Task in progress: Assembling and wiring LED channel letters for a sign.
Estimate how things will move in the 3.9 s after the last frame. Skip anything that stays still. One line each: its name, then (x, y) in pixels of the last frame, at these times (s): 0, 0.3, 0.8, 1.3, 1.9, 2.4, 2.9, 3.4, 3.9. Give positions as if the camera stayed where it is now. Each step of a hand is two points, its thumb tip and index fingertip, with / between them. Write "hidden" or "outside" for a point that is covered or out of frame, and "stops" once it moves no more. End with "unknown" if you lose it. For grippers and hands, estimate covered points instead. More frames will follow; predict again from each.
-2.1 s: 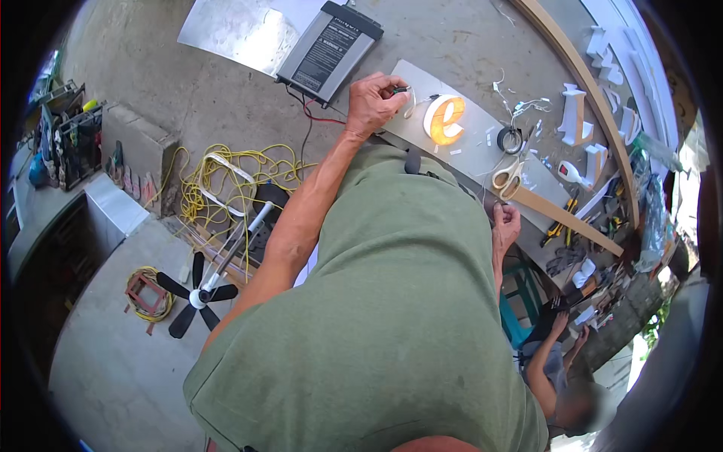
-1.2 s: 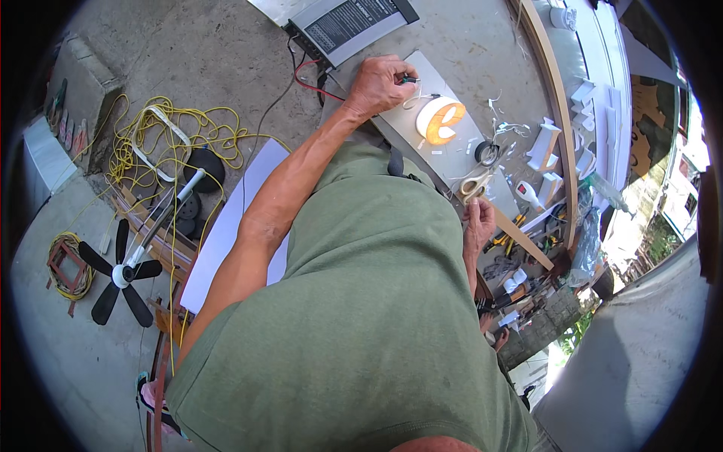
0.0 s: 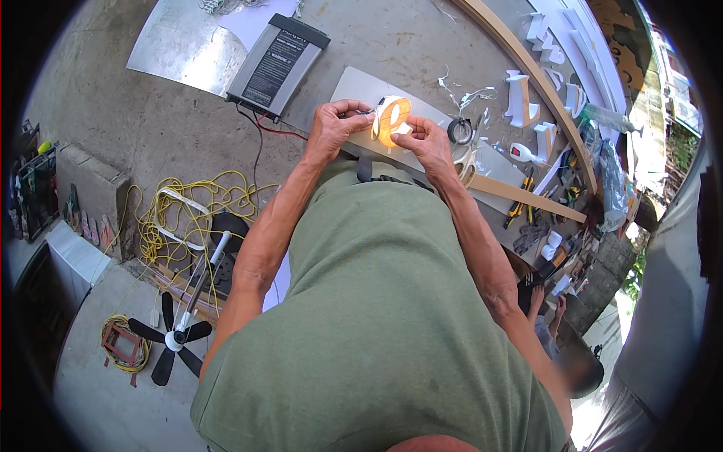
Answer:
letter e shell with tan face and white sides: (391, 121) (392, 124) (392, 125) (394, 130) (398, 127) (406, 119) (401, 114) (446, 98) (446, 92)
red and black power leads with clips: (366, 112) (365, 114) (365, 114) (367, 117) (370, 117) (368, 112) (375, 111) (353, 97) (333, 97)
left hand: (371, 118)/(369, 109) (371, 119)/(369, 111) (372, 119)/(369, 111) (373, 123)/(370, 114) (372, 124)/(372, 114) (369, 118)/(371, 106) (377, 117)/(380, 108) (356, 101)/(355, 95) (338, 101)/(337, 93)
right hand: (391, 137)/(404, 121) (390, 137)/(402, 124) (386, 144)/(400, 131) (381, 153)/(397, 140) (390, 150)/(405, 118) (402, 148)/(409, 104) (397, 130)/(409, 96) (435, 108)/(459, 83) (436, 99)/(447, 77)

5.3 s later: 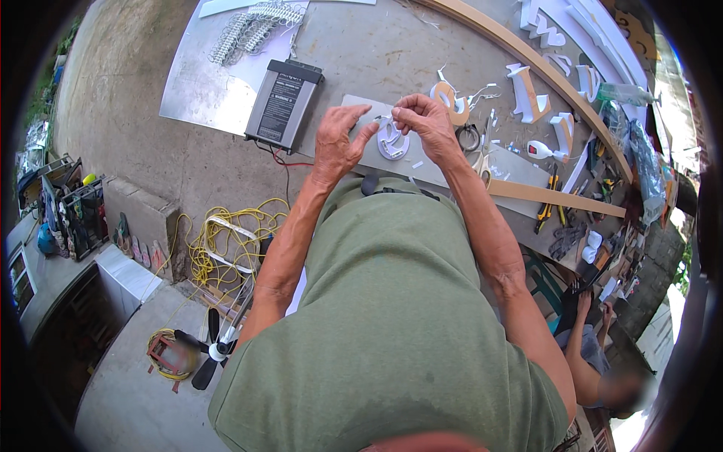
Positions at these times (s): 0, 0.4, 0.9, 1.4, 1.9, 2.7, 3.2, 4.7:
left hand: (371, 123)/(366, 105) (383, 127)/(383, 122) (383, 123)/(384, 123) (374, 112)/(377, 113) (371, 125)/(370, 122) (377, 147)/(380, 133) (379, 144)/(381, 132) (370, 147)/(369, 131)
right hand: (394, 112)/(394, 110) (394, 114)/(395, 114) (399, 107)/(400, 108) (421, 89)/(420, 89) (416, 145)/(414, 134) (408, 152)/(406, 137) stops

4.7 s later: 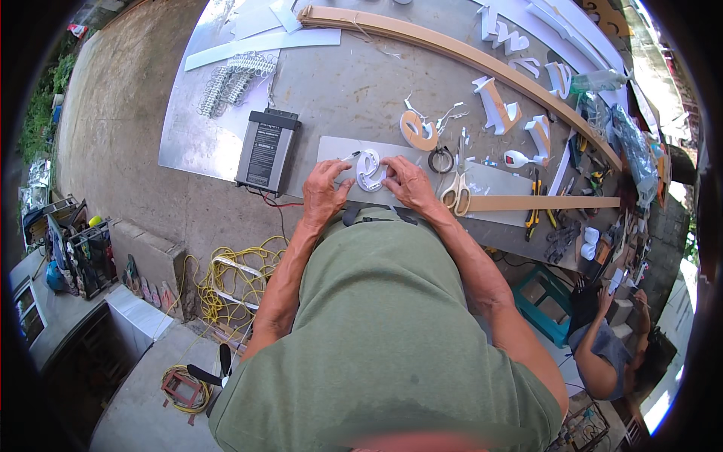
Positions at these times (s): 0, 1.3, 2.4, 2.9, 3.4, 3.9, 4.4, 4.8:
letter e shell with tan face and white sides: (419, 130) (419, 130) (419, 130) (419, 130) (419, 130) (420, 132) (420, 131) (408, 116)
white letter e backing with LEDs: (369, 171) (370, 171) (375, 175) (376, 174) (376, 162) stops
left hand: (351, 182)/(348, 167) (355, 185)/(355, 171) (359, 182)/(357, 167) (341, 178)/(338, 165) (361, 165)/(355, 150) (416, 109)/(394, 101) (422, 116)/(393, 114) (399, 105)/(384, 101)
right hand: (385, 184)/(383, 164) (385, 183)/(384, 162) (387, 167)/(384, 152) (380, 199)/(382, 164) (382, 182)/(382, 148) (375, 174)/(377, 139) (380, 168)/(380, 139) (381, 167)/(376, 142)

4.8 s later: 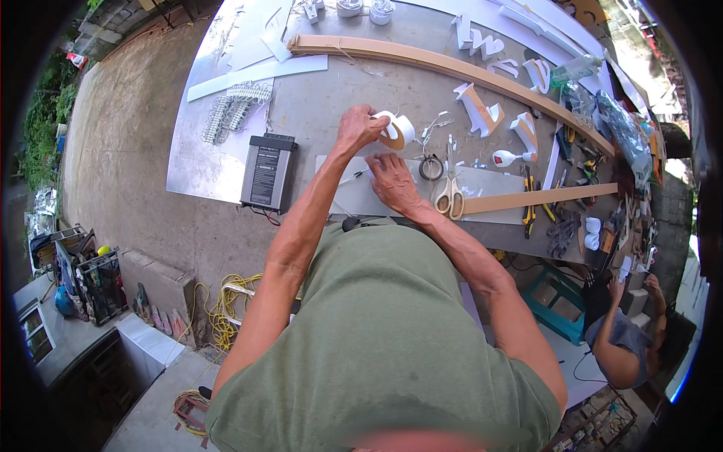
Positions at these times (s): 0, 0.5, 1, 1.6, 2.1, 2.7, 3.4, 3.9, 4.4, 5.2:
letter e shell with tan face and white sides: (394, 130) (338, 139) (369, 157) (367, 151) (378, 123) (420, 33) (412, 26) (412, 26) (412, 26) hidden
white letter e backing with LEDs: (372, 172) (384, 165) (374, 147) (370, 144) (380, 120) (421, 31) (412, 23) (412, 23) (412, 23) hidden
hook-shaped letter shell with tan face: (462, 33) (462, 33) (462, 33) (462, 33) (462, 33) (462, 33) (462, 33) (463, 38) (427, 54) (369, 151)
flat white hook-shaped letter backing: hidden hidden hidden hidden (464, 26) (464, 26) (464, 26) (465, 30) (435, 46) (394, 143)
left hand: (385, 120)/(372, 119) (327, 124)/(334, 115) (356, 125)/(373, 125) (369, 138)/(370, 121) (358, 97)/(369, 95) (353, 102)/(349, 85) (351, 105)/(348, 88) (352, 103)/(350, 87) (350, 102)/(347, 85) (365, 157)/(370, 142)
right hand: (375, 182)/(368, 157) (385, 169)/(379, 139) (368, 135)/(380, 125) (371, 147)/(380, 124) (370, 136)/(387, 103) (411, 40)/(429, 22) (417, 34)/(437, 14) (460, 33)/(472, 26) (426, 46)/(441, 37) (388, 143)/(394, 132)

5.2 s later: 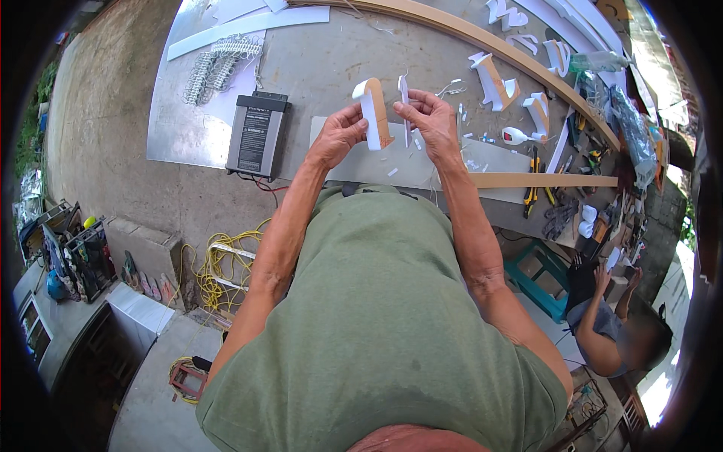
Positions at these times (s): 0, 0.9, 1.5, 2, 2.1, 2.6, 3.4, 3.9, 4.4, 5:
hook-shaped letter shell with tan face: (373, 113) (383, 127) (350, 114) (358, 110) (361, 111) (362, 125) (370, 143) (364, 146) (360, 150) (345, 120)
flat white hook-shaped letter backing: (404, 110) (399, 126) (402, 121) (386, 96) (377, 105) (373, 128) (379, 147) (373, 150) (367, 154) (360, 122)
left hand: (368, 119)/(375, 102) (383, 132)/(385, 110) (356, 112)/(365, 104) (369, 110)/(369, 98) (369, 110)/(371, 99) (355, 116)/(373, 109) (362, 130)/(387, 128) (357, 133)/(383, 135) (345, 135)/(373, 143) (352, 113)/(363, 107)
right hand: (396, 108)/(403, 95) (394, 115)/(394, 111) (411, 110)/(401, 104) (391, 108)/(389, 94) (383, 113)/(383, 98) (388, 118)/(387, 100) (389, 121)/(379, 100) (387, 131)/(378, 102) (383, 134)/(375, 106) (380, 149)/(385, 132)

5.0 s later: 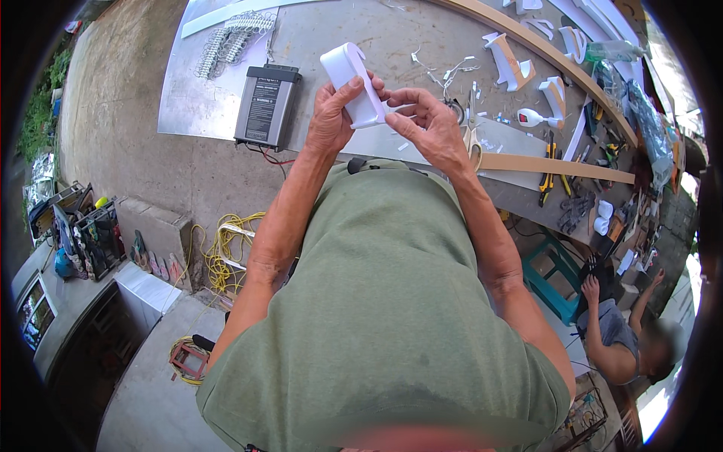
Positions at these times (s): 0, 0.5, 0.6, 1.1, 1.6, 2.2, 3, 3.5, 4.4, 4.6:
hook-shaped letter shell with tan face: (352, 86) (355, 86) (355, 86) (352, 84) (357, 83) (368, 93) (362, 135) (362, 141) (367, 136) (369, 136)
flat white hook-shaped letter backing: (366, 86) (369, 86) (370, 87) (392, 70) (385, 71) (392, 91) (373, 137) (371, 143) (376, 139) (378, 138)
left hand: (359, 79)/(371, 75) (361, 83)/(373, 74) (361, 84)/(372, 75) (352, 76)/(368, 69) (365, 80)/(375, 68) (384, 94)/(380, 80) (354, 125)/(384, 119) (352, 128)/(383, 134) (361, 118)/(391, 123) (362, 120)/(390, 125)
right hand: (388, 116)/(394, 102) (375, 125)/(382, 107) (374, 125)/(381, 108) (409, 100)/(399, 96) (406, 103)/(409, 95) (401, 110)/(400, 112) (384, 116)/(378, 80) (393, 130)/(370, 88) (396, 120)/(386, 95) (396, 118)/(387, 94)

